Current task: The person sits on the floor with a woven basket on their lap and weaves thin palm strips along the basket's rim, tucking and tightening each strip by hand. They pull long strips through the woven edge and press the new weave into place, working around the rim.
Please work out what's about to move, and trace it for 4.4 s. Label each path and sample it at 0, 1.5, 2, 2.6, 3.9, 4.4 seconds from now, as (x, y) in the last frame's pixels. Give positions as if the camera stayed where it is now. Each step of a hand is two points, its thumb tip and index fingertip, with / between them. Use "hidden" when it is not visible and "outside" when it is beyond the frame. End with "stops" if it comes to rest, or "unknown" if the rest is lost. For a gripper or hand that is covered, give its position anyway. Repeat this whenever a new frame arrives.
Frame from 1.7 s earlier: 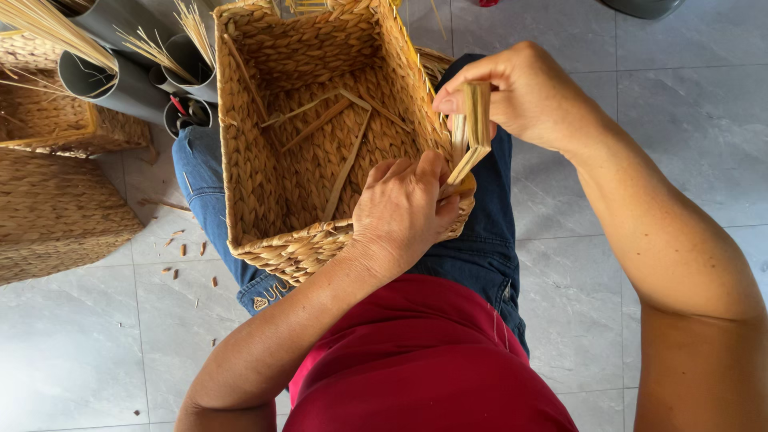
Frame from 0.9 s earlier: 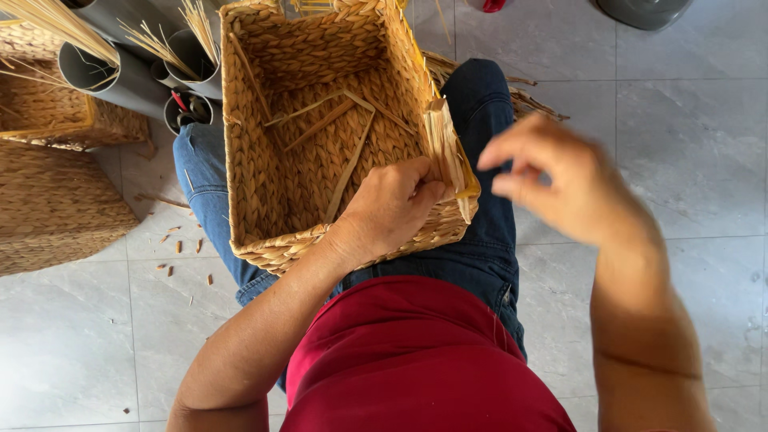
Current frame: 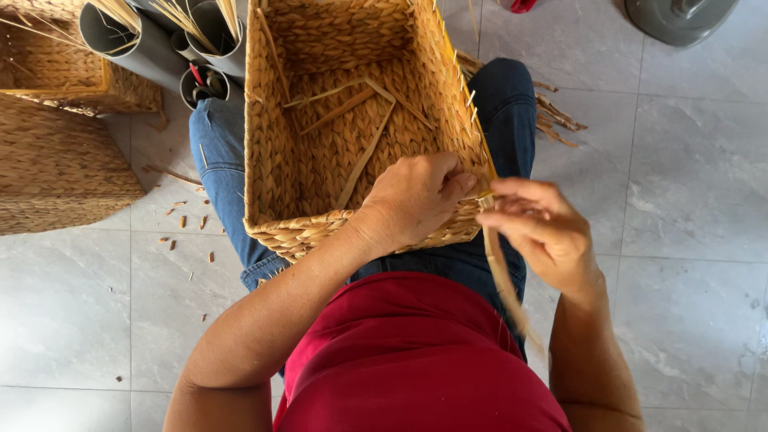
long flat palm strip: (502, 274) (603, 309) (488, 74) (517, 98) (472, 126) (475, 127)
left hand: (472, 175)/(451, 186) (481, 194)/(478, 188) (478, 199)/(467, 192) (476, 181)/(465, 180) (477, 208)/(458, 176) (473, 196)/(460, 184)
right hand: (493, 226)/(486, 214) (543, 286)/(541, 271) (480, 67)/(478, 32) (532, 54)/(511, 63) (483, 101)/(470, 117) (472, 108)/(461, 122)

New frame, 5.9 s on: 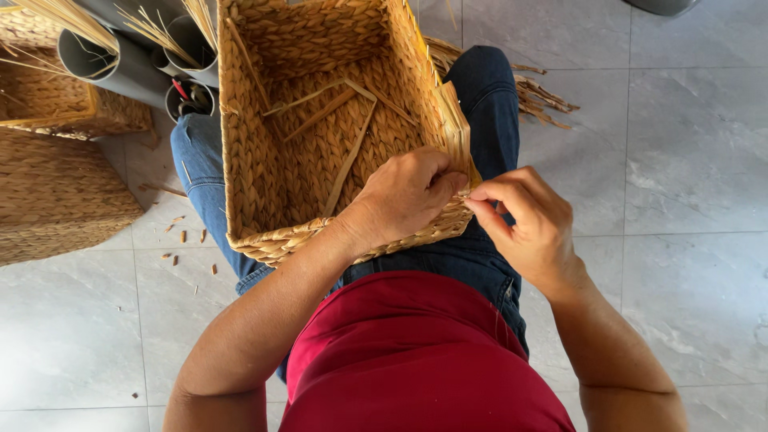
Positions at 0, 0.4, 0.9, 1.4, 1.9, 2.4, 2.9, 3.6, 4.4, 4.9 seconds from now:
long flat palm strip: (457, 134) (512, 231) (602, 220) (590, 87) (549, 108) (484, 171) (479, 177) (493, 183) (455, 126) (508, 202)
left hand: (462, 180)/(449, 184) (463, 183)/(443, 187) (464, 183)/(453, 172) (468, 191)/(456, 184) (469, 193)/(457, 188) (467, 201)/(454, 171) (463, 203)/(451, 181) (474, 215)/(466, 176) (466, 160)/(447, 158) (469, 169)/(444, 165)
right hand: (470, 197)/(480, 193) (573, 280)/(583, 278) (695, 239)/(659, 229) (680, 25)/outside (546, 46)/(530, 46) (466, 126)/(446, 131) (462, 139)/(441, 143) (471, 164)/(440, 142) (445, 183)/(462, 179) (559, 226)/(571, 206)

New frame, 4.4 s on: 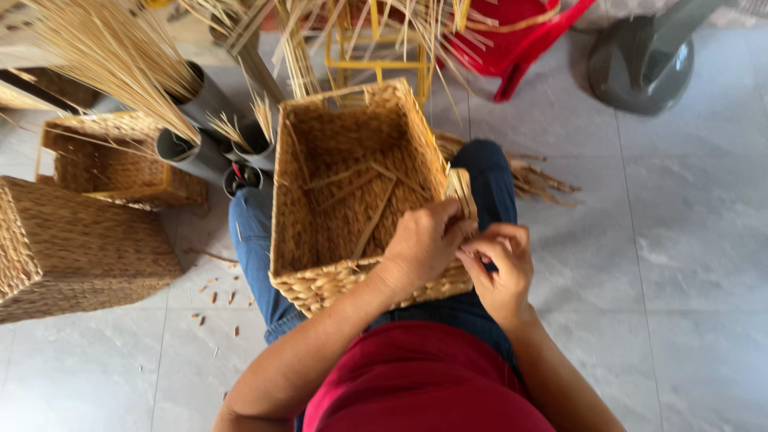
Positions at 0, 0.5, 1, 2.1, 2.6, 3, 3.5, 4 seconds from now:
rectangular woven basket: (358, 194) (366, 196) (367, 192) (342, 200) (376, 177) (363, 181) (367, 180) (374, 179)
long flat palm strip: (462, 198) (513, 264) (570, 283) (457, 210) (371, 200) (361, 206) (316, 170) (319, 175)
left hand: (473, 226)/(457, 225) (474, 232)/(453, 229) (474, 250)/(463, 245) (433, 298)/(391, 317) (263, 187)/(273, 200) (287, 245)/(281, 231) (285, 237)/(284, 236) (299, 243)/(285, 234)
right hand: (456, 247)/(470, 242) (562, 287)/(571, 268) (671, 279)/(627, 310) (453, 134)/(442, 145) (407, 173)/(398, 183) (395, 178)/(389, 181) (343, 125)/(313, 112) (335, 142)/(323, 141)

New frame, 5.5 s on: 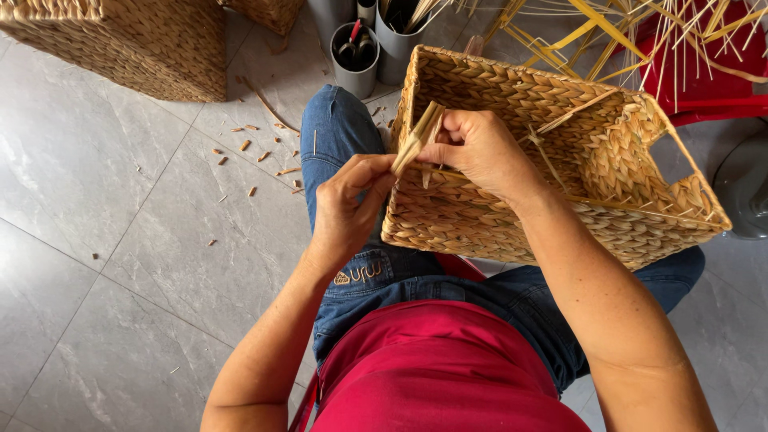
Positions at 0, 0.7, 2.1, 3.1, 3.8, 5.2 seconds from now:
long flat palm strip: (419, 136) (430, 138) (422, 62) (430, 124) (431, 137) (460, 210)
left hand: (393, 175)/(397, 158) (406, 159)/(406, 159) (408, 153)/(399, 154) (420, 172)/(407, 149) (421, 171)/(421, 153) (415, 166)/(443, 153)
right hand: (419, 151)/(419, 143) (444, 174)/(451, 163) (433, 102)/(400, 82) (445, 91)/(437, 85) (434, 137)/(420, 134) (452, 222)/(442, 212)

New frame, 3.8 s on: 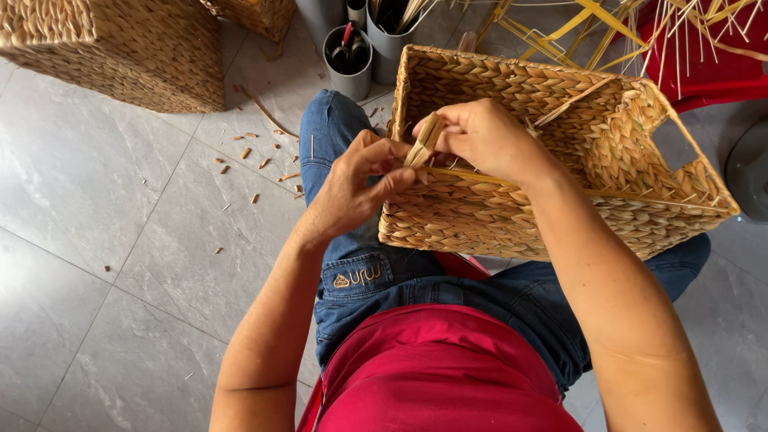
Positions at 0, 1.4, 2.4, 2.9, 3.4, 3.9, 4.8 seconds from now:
long flat palm strip: (425, 139) (455, 212) (429, 119) (431, 131) (428, 140) (430, 141) (456, 207)
left hand: (415, 175)/(415, 156) (410, 169)/(436, 155) (421, 150)/(422, 148) (423, 175)/(415, 156) (421, 172)/(411, 153) (413, 148)/(413, 152) (414, 179)/(434, 165)
right hand: (427, 139)/(413, 136) (448, 225)/(438, 214) (438, 101)/(430, 87) (442, 107)/(431, 102) (436, 134)/(427, 126) (430, 185)/(436, 177) (469, 253)/(481, 250)

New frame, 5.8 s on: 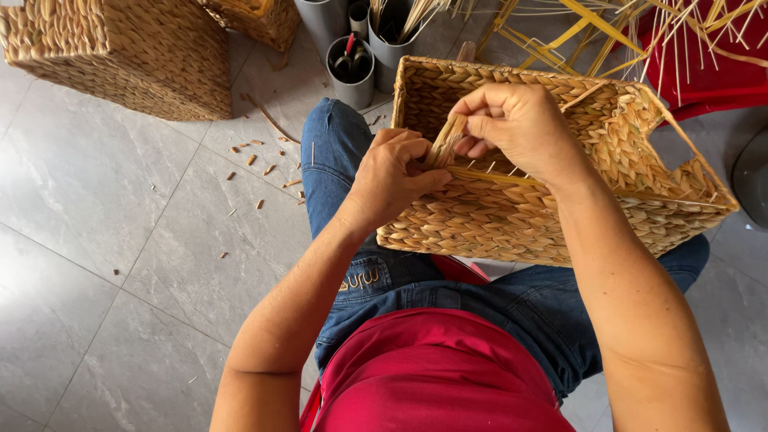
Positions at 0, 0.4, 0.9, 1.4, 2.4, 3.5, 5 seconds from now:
long flat palm strip: (446, 140) (446, 144) (443, 149) (443, 167) (467, 200) (448, 152) (442, 165)
left hand: (444, 180)/(425, 171) (448, 180)/(431, 156) (444, 181)/(426, 164) (434, 190)/(430, 162) (431, 182)/(435, 171) (455, 186)/(435, 169) (437, 182)/(429, 165)
right hand: (466, 118)/(456, 115) (467, 127)/(456, 120) (465, 131)/(455, 125) (451, 157)/(446, 152) (495, 227)/(504, 223) (455, 138)/(447, 130) (448, 160)/(447, 156)

